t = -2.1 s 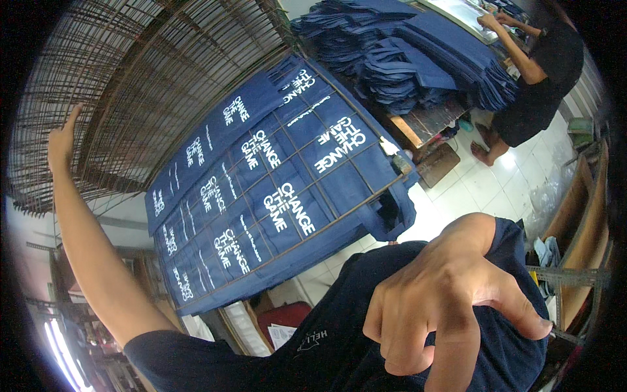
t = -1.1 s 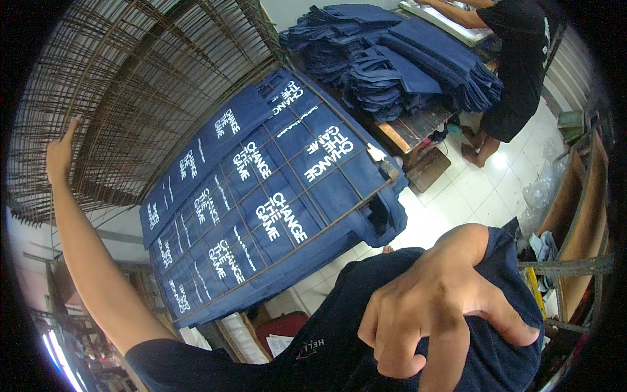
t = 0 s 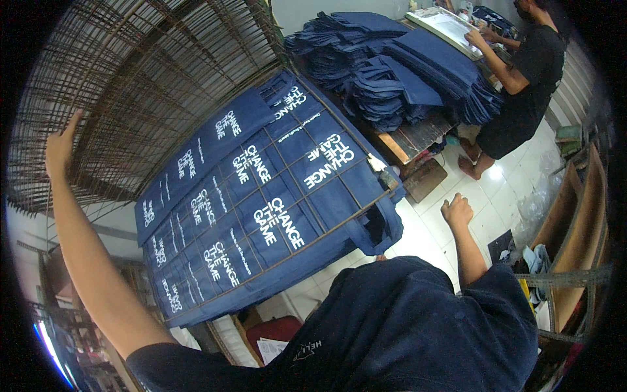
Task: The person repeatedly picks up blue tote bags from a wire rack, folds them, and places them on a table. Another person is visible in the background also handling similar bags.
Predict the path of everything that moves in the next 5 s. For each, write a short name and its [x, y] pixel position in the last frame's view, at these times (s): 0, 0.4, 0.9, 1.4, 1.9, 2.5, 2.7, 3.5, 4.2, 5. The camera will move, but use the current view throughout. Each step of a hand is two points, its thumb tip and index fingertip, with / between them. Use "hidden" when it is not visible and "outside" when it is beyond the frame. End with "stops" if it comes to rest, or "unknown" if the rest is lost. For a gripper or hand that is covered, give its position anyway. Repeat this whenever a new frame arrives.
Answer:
navy printed tote bag: hidden hidden [447, 33] [447, 33] [447, 33] [434, 39] [429, 36] [379, 86] [98, 328] [164, 253]
left hand: [80, 117]/[62, 139] [81, 117]/[63, 134] [80, 117]/[61, 134] [80, 125]/[65, 134] [74, 121]/[68, 140] [56, 142]/[55, 144] [55, 140]/[56, 139] [84, 134]/[54, 121] [66, 221]/[44, 206] [65, 218]/[43, 205]
right hand: [446, 199]/[456, 198] [436, 196]/[444, 187] [440, 182]/[441, 186] [458, 99]/[447, 102] [433, 68]/[422, 75] [431, 64]/[433, 63] [432, 58]/[432, 60] [439, 18]/[420, 9] [109, 262]/[113, 274] [165, 214]/[159, 221]

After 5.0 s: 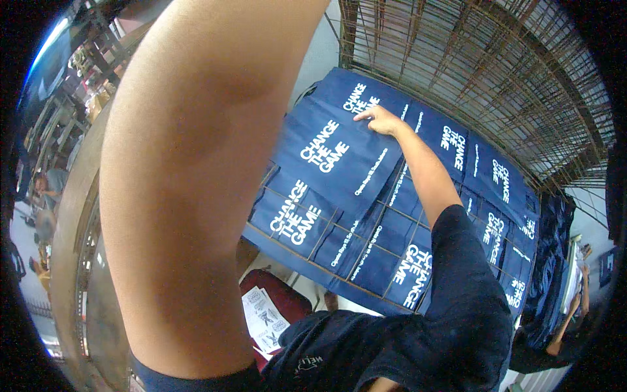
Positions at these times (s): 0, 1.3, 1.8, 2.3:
right hand: [373, 129]/[354, 120] [400, 171]/[404, 166] [435, 221]/[438, 212] [539, 336]/[537, 333]

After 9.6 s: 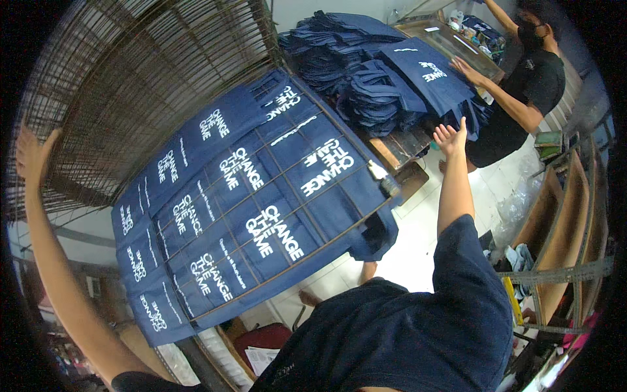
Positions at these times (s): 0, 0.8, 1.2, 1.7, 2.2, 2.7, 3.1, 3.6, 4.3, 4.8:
navy printed tote bag: [428, 71] [443, 66] [406, 75] [153, 247] [168, 209] [185, 216] [179, 223] stops
right hand: [463, 115]/[448, 125] [471, 73]/[466, 71] [445, 12]/outside [111, 207]/[97, 166] [216, 175]/[213, 159] [244, 188]/[250, 179] [238, 194]/[246, 186] [243, 189]/[266, 164] [252, 186]/[274, 161] [248, 182]/[262, 165]

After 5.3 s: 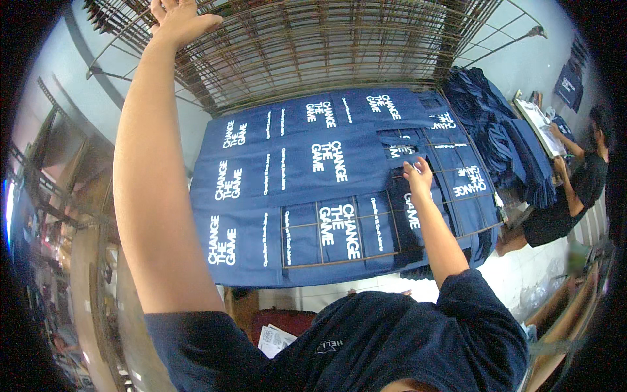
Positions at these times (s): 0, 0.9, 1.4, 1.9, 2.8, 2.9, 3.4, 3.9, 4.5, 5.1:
navy printed tote bag: hidden hidden hidden hidden [536, 154] [536, 154] [548, 163] [509, 171] [351, 207] [347, 224]
left hand: [213, 16]/outside [228, 26]/outside [317, 5]/outside outside outside outside [414, 5]/outside [225, 26]/outside [220, 26]/outside [226, 25]/outside
right hand: [405, 163]/[417, 157] [503, 172]/[506, 168] [519, 258]/[526, 257] [472, 300]/[475, 296] [549, 181]/[533, 176] [543, 179]/[532, 176] [569, 166]/[569, 166] [522, 175]/[511, 131] [423, 221]/[443, 198] [407, 246]/[408, 237]

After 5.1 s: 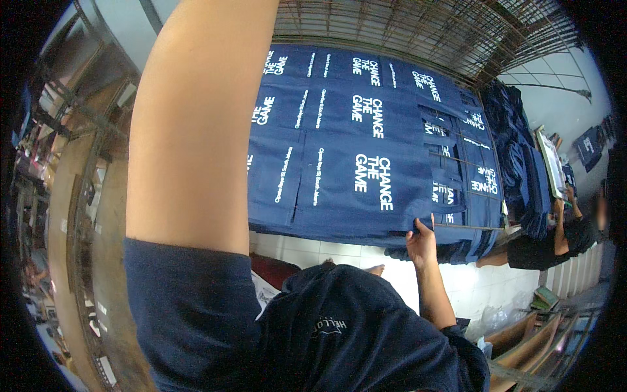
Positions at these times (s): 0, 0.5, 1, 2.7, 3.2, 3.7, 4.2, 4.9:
navy printed tote bag: [368, 181] [363, 182] [358, 184] [358, 184] [356, 185] [360, 182] stops
right hand: [419, 219]/[421, 211] [415, 220]/[413, 216] [410, 225]/[424, 214] [278, 226]/[277, 221] [279, 234]/[280, 229] [337, 236]/[336, 221] [535, 233]/[532, 232] [536, 208]/[531, 211]

